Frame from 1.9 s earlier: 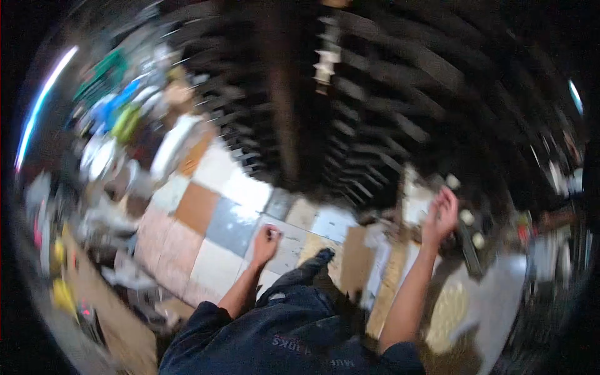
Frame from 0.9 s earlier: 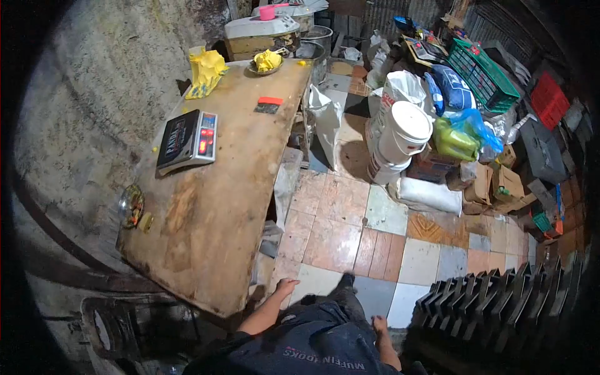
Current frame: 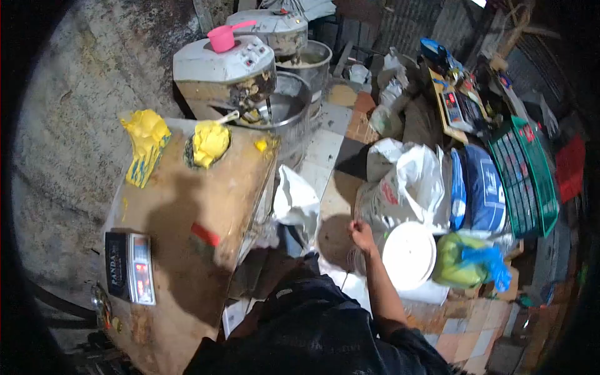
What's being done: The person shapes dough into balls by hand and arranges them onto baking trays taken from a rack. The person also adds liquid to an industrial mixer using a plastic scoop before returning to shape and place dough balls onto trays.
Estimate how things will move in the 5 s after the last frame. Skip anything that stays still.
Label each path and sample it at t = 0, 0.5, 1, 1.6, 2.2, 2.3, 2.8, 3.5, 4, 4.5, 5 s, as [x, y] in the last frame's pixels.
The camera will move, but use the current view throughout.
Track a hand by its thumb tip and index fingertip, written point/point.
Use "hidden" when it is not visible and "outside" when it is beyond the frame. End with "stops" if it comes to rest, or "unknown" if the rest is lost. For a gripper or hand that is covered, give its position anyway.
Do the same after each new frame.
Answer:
pink plastic scoop: [223, 37] [223, 37] [223, 37] [222, 36] [267, 19] [281, 20] [311, 39] [312, 48] [313, 50] stops
left hand: [271, 293]/[269, 293] [310, 137]/[311, 140] [315, 176]/[314, 181] [316, 140]/[318, 142] [335, 134]/[337, 137] [333, 126]/[334, 132] [333, 110]/[331, 116] [333, 105]/[333, 110] stops
right hand: [352, 223]/[351, 224] [399, 146]/[397, 149] [334, 21]/[332, 22] [227, 28]/[233, 33] [275, 11]/[280, 17] [288, 12]/[292, 18] [318, 33]/[318, 35] [320, 41]/[320, 44] [319, 42]/[322, 47] stops

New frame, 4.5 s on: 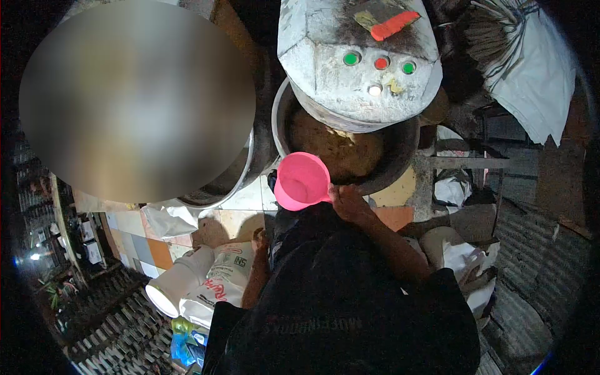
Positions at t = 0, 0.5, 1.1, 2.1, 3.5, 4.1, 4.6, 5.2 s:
pink plastic scoop: [303, 181] [302, 183] [301, 182] [297, 180] [293, 186] [289, 185] [263, 179] [113, 88]
left hand: [262, 227]/[263, 225] [263, 228]/[262, 226] [263, 229]/[262, 226] [262, 227]/[261, 223] [263, 230]/[263, 227] [263, 231]/[265, 230] [250, 234]/[254, 234] [242, 270]/[246, 268]
right hand: [329, 188]/[334, 192] [329, 184]/[336, 198] [329, 185]/[332, 194] [325, 187]/[327, 188] [325, 194]/[321, 182] [324, 193]/[316, 182] [295, 182]/[302, 176] [110, 69]/[135, 81]

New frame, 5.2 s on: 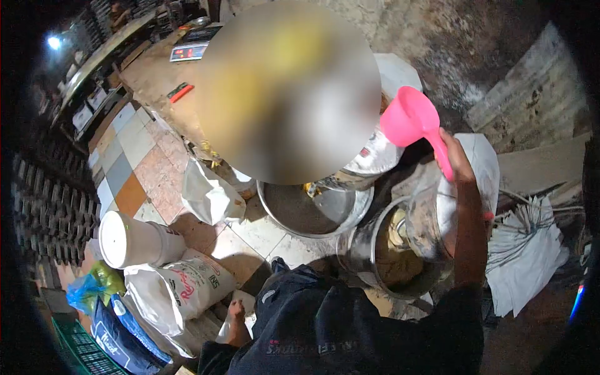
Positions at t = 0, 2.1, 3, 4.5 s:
left hand: [237, 294]/[241, 296] [91, 147]/[94, 149] [83, 140]/[85, 140] [78, 120]/[79, 121]
right hand: [442, 127]/[434, 146] [129, 101]/[131, 100] [74, 94]/[74, 93] [73, 89]/[73, 89]

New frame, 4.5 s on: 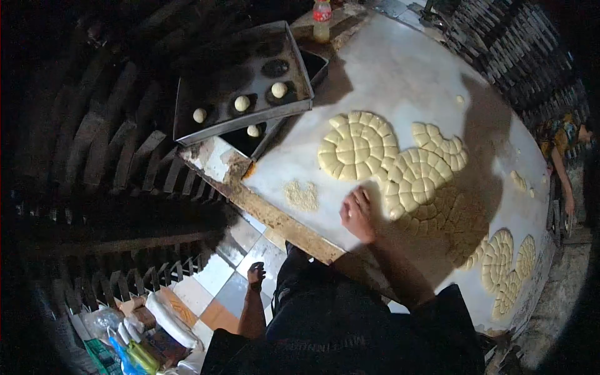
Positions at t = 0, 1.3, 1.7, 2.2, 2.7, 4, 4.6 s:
round dough ball: hidden [352, 224] [341, 222] [324, 218] [311, 195] [239, 74] [239, 74]
left hand: [261, 262]/[262, 260] [285, 239]/[277, 235] [354, 229]/[356, 214] [291, 236]/[291, 226] [241, 255]/[239, 254] [268, 199]/[273, 196] [325, 151]/[324, 132]
right hand: [345, 203]/[348, 198] [354, 238]/[357, 206] [370, 239]/[377, 218] [328, 222]/[326, 205] [316, 198]/[312, 179] [372, 164]/[378, 163] [382, 240]/[386, 237]

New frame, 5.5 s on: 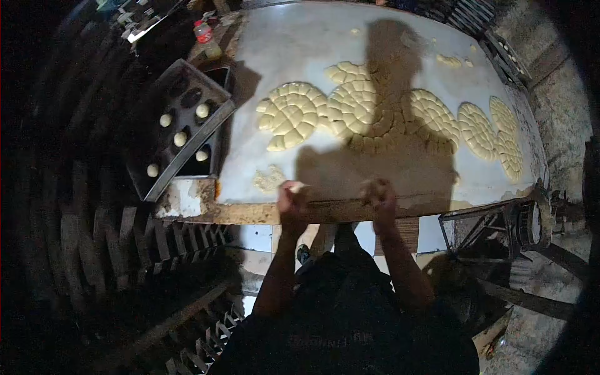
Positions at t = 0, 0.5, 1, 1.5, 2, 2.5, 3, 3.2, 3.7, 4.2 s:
round dough ball: [369, 191] hidden hidden hidden hidden hidden hidden hidden hidden [342, 175]
round dough ball: [297, 188] hidden hidden hidden hidden hidden [317, 156] stops
left hand: [309, 190]/[297, 182] [369, 170]/[361, 164] [358, 185]/[360, 176] [330, 189]/[332, 180] [341, 165]/[338, 154] [325, 157]/[318, 144] [234, 204]/[220, 192] [217, 227]/[207, 221] [247, 238]/[239, 236] [289, 219]/[283, 219]
right hand: [368, 187]/[371, 180] [389, 171]/[383, 166] [396, 178]/[400, 170] [400, 178]/[403, 165] [399, 154]/[401, 146] [391, 171]/[391, 167] [327, 177]/[328, 166] [339, 190]/[339, 183] [322, 170]/[324, 164] [336, 175]/[332, 164]

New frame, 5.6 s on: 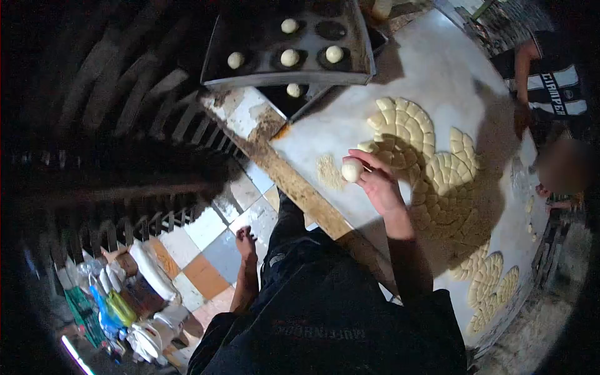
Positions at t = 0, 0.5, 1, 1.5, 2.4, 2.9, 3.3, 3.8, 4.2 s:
round dough ball: [352, 171] [331, 41] [330, 28] stops
round dough ball: [380, 181] [380, 181] [380, 181] hidden hidden [379, 206] [347, 217] [343, 179] [297, 73]
left hand: [246, 224]/[247, 225] [210, 201]/[213, 202] [227, 200]/[229, 200] [234, 189]/[237, 188] [299, 214]/[294, 216] [393, 224]/[397, 210] [349, 217]/[351, 208] [224, 167]/[224, 168] [199, 152]/[199, 153]
right hand: [359, 171]/[354, 150] [320, 39]/[327, 27] [373, 45]/[381, 23] [373, 201]/[384, 191] [377, 229]/[379, 228] [396, 248]/[414, 236] [362, 225]/[368, 210] [341, 171]/[339, 149] [249, 52]/[256, 34]

